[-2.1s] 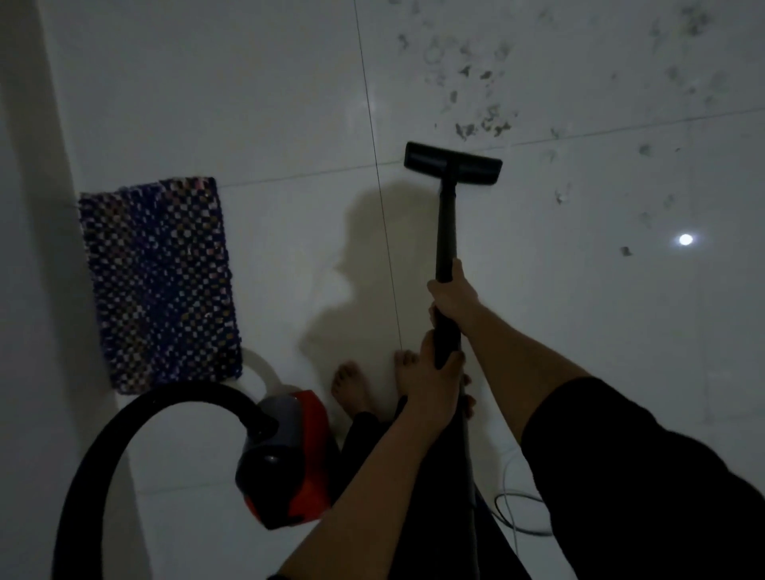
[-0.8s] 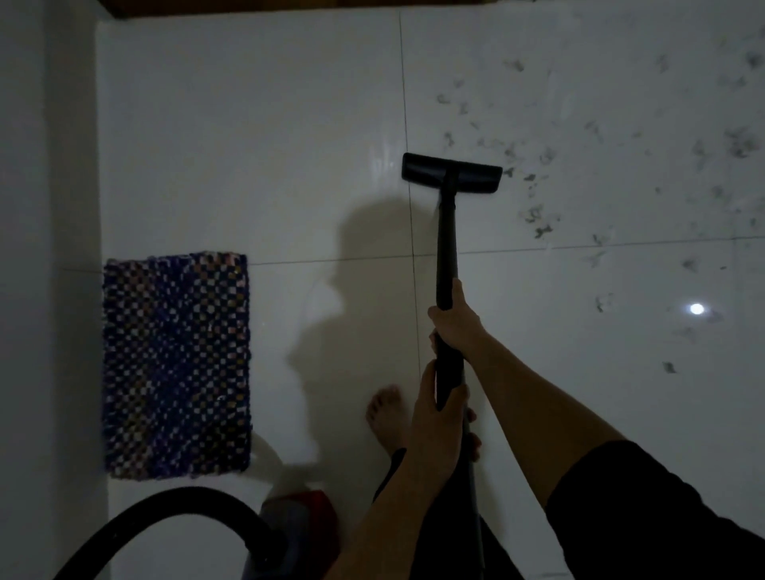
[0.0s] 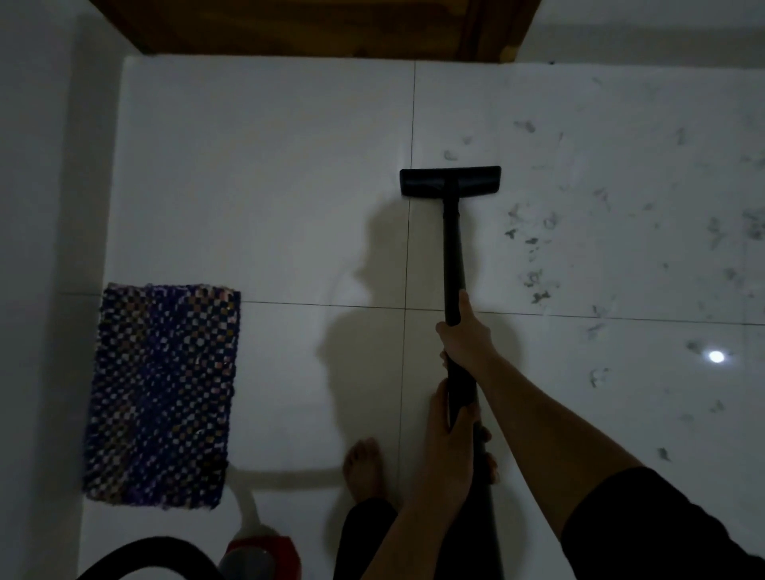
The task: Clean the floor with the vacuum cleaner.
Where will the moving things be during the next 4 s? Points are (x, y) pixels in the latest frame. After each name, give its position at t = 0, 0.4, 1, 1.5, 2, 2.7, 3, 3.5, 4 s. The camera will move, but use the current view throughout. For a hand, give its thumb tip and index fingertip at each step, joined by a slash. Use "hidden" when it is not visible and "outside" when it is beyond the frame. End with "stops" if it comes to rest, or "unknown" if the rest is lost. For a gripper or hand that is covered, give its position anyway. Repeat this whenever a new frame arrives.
black vacuum wand with floor nozzle: (454, 280) (489, 251) (510, 200) (490, 133) (486, 118) (535, 103) (574, 104) (625, 109) (643, 131)
left hand: (477, 405)/(472, 377) (511, 375)/(499, 343) (535, 307)/(522, 289) (505, 226)/(496, 201) (493, 211)/(481, 193) (547, 199)/(552, 165) (595, 193)/(583, 175) (648, 189)/(631, 177) (674, 219)/(653, 204)
right hand: (440, 325)/(464, 290) (472, 299)/(494, 265) (490, 250)/(512, 219) (470, 191)/(496, 163) (465, 177)/(490, 149) (507, 165)/(531, 134) (542, 163)/(564, 134) (588, 163)/(604, 138) (600, 185)/(611, 159)

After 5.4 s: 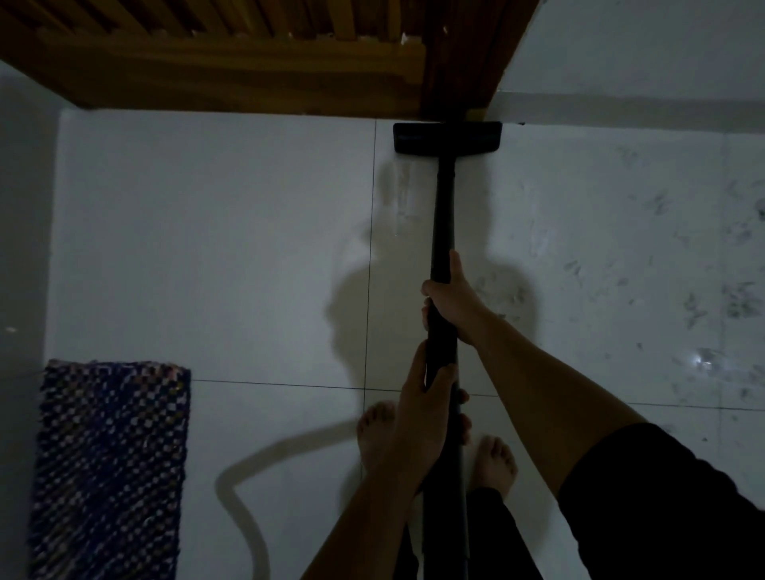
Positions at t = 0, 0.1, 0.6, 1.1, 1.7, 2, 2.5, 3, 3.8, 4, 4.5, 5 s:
black vacuum wand with floor nozzle: (442, 242) (442, 236) (471, 275) (562, 309) (590, 365) (587, 379) (590, 389) (573, 413) (548, 459) (542, 472) (531, 519) (538, 536)
left hand: (455, 365)/(454, 334) (451, 357)/(450, 327) (491, 405)/(496, 379) (594, 457)/(584, 415) (634, 525)/(631, 489) (630, 551)/(627, 508) (636, 568)/(638, 525) outside/(613, 549) outside outside outside outside
right hand: (423, 292)/(449, 249) (421, 285)/(447, 244) (449, 323)/(471, 277) (528, 348)/(551, 303) (548, 399)/(568, 352) (543, 412)/(564, 364) (542, 417)/(561, 371) (529, 440)/(542, 392) (512, 476)/(528, 427) (506, 493)/(521, 441) (497, 525)/(514, 469) (508, 540)/(534, 478)

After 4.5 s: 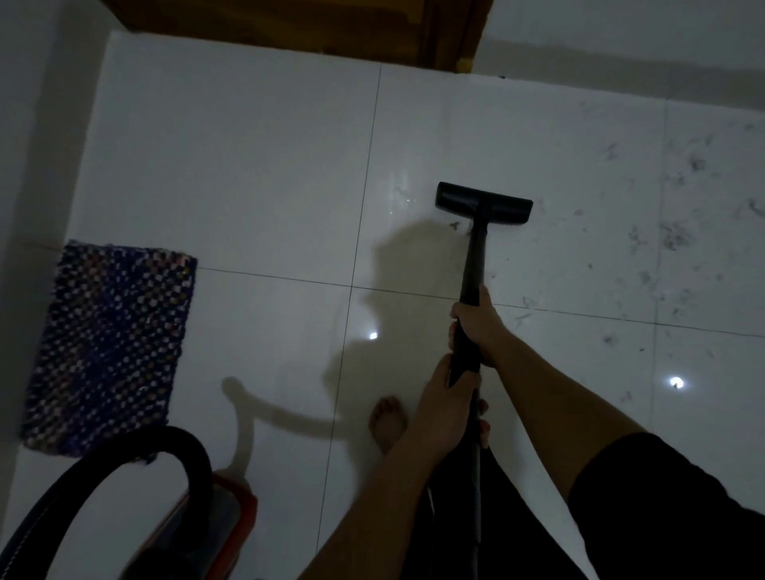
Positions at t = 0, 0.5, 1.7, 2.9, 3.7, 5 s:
black vacuum wand with floor nozzle: (473, 280) (478, 295) (471, 363) (474, 421) (516, 456) (398, 354)
left hand: (480, 374)/(486, 359) (496, 388)/(499, 371) (483, 479)/(489, 461) (477, 552)/(482, 526) outside (393, 466)/(402, 446)
right hand: (451, 317)/(469, 288) (458, 330)/(484, 298) (450, 390)/(465, 356) (448, 440)/(470, 403) (480, 471)/(506, 431) (384, 384)/(413, 346)

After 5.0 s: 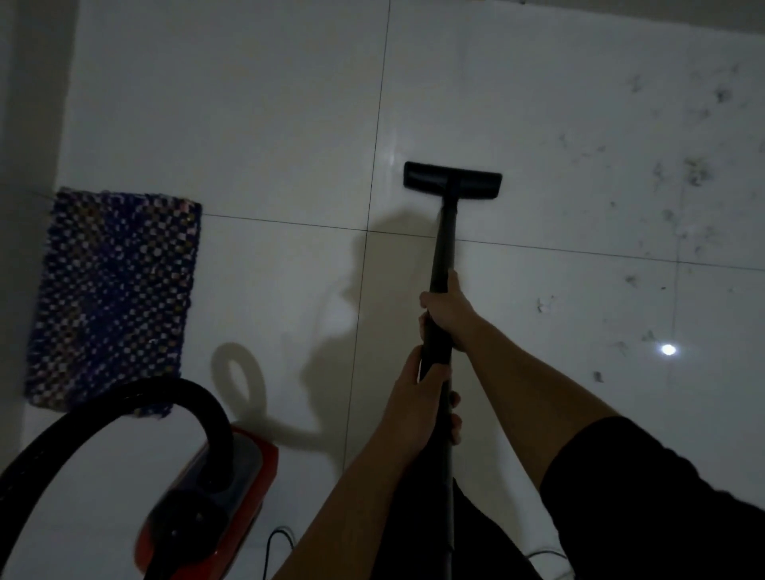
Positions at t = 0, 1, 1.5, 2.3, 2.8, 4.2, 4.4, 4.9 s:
black vacuum wand with floor nozzle: (442, 263) (508, 432) (508, 428) (629, 541) (627, 573) (703, 515) (715, 505) (716, 479)
left hand: (451, 365)/(460, 344) outside/(504, 556) (485, 571)/(495, 544) outside outside outside outside outside
right hand: (422, 304)/(448, 269) (463, 444)/(500, 412) (461, 443)/(493, 412) (560, 539)/(590, 507) (556, 557)/(587, 527) (629, 515)/(653, 484) (643, 511)/(666, 477) (644, 483)/(670, 450)

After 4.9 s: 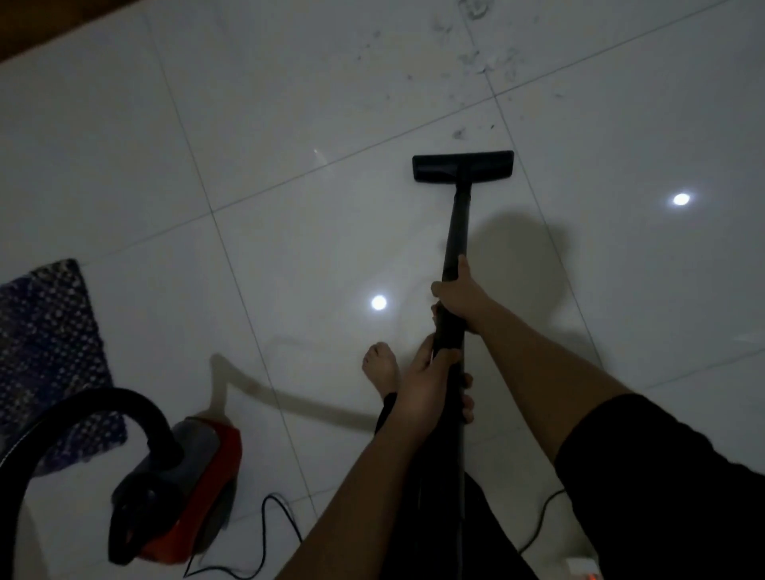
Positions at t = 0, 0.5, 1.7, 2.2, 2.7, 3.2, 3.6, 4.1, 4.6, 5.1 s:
black vacuum wand with floor nozzle: (455, 249) (412, 214) (343, 96) (330, 46) (291, 2) outside outside outside outside outside
left hand: (459, 354)/(466, 338) (422, 314)/(428, 296) (356, 173)/(360, 163) (344, 117)/(340, 104) (291, 57)/(296, 48) outside outside outside outside outside
right hand: (431, 291)/(463, 254) (399, 266)/(425, 225) (347, 156)/(367, 121) (334, 112)/(352, 79) (300, 69)/(324, 40) (269, 30)/outside outside outside outside outside

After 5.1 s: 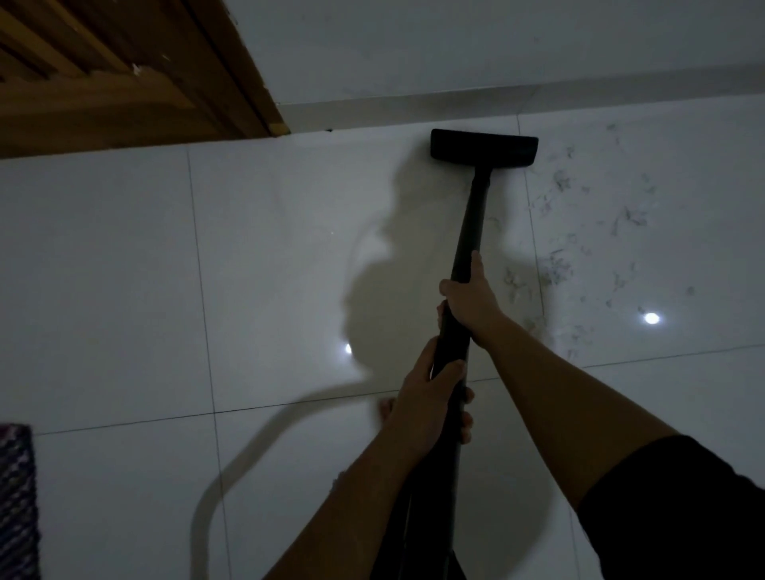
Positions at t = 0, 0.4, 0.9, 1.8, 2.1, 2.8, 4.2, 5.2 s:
black vacuum wand with floor nozzle: (467, 243) (476, 274) (490, 307) (505, 387) (533, 408) (545, 442) (517, 504) outside
left hand: (465, 363)/(467, 334) (472, 403)/(476, 371) (483, 448)/(485, 407) (493, 545)/(502, 508) (530, 578)/(537, 543) outside outside outside
right hand: (441, 288)/(475, 253) (447, 316)/(482, 280) (457, 348)/(492, 310) (466, 410)/(502, 370) (487, 429)/(525, 386) (497, 461)/(533, 414) (469, 511)/(510, 467) outside/(484, 564)

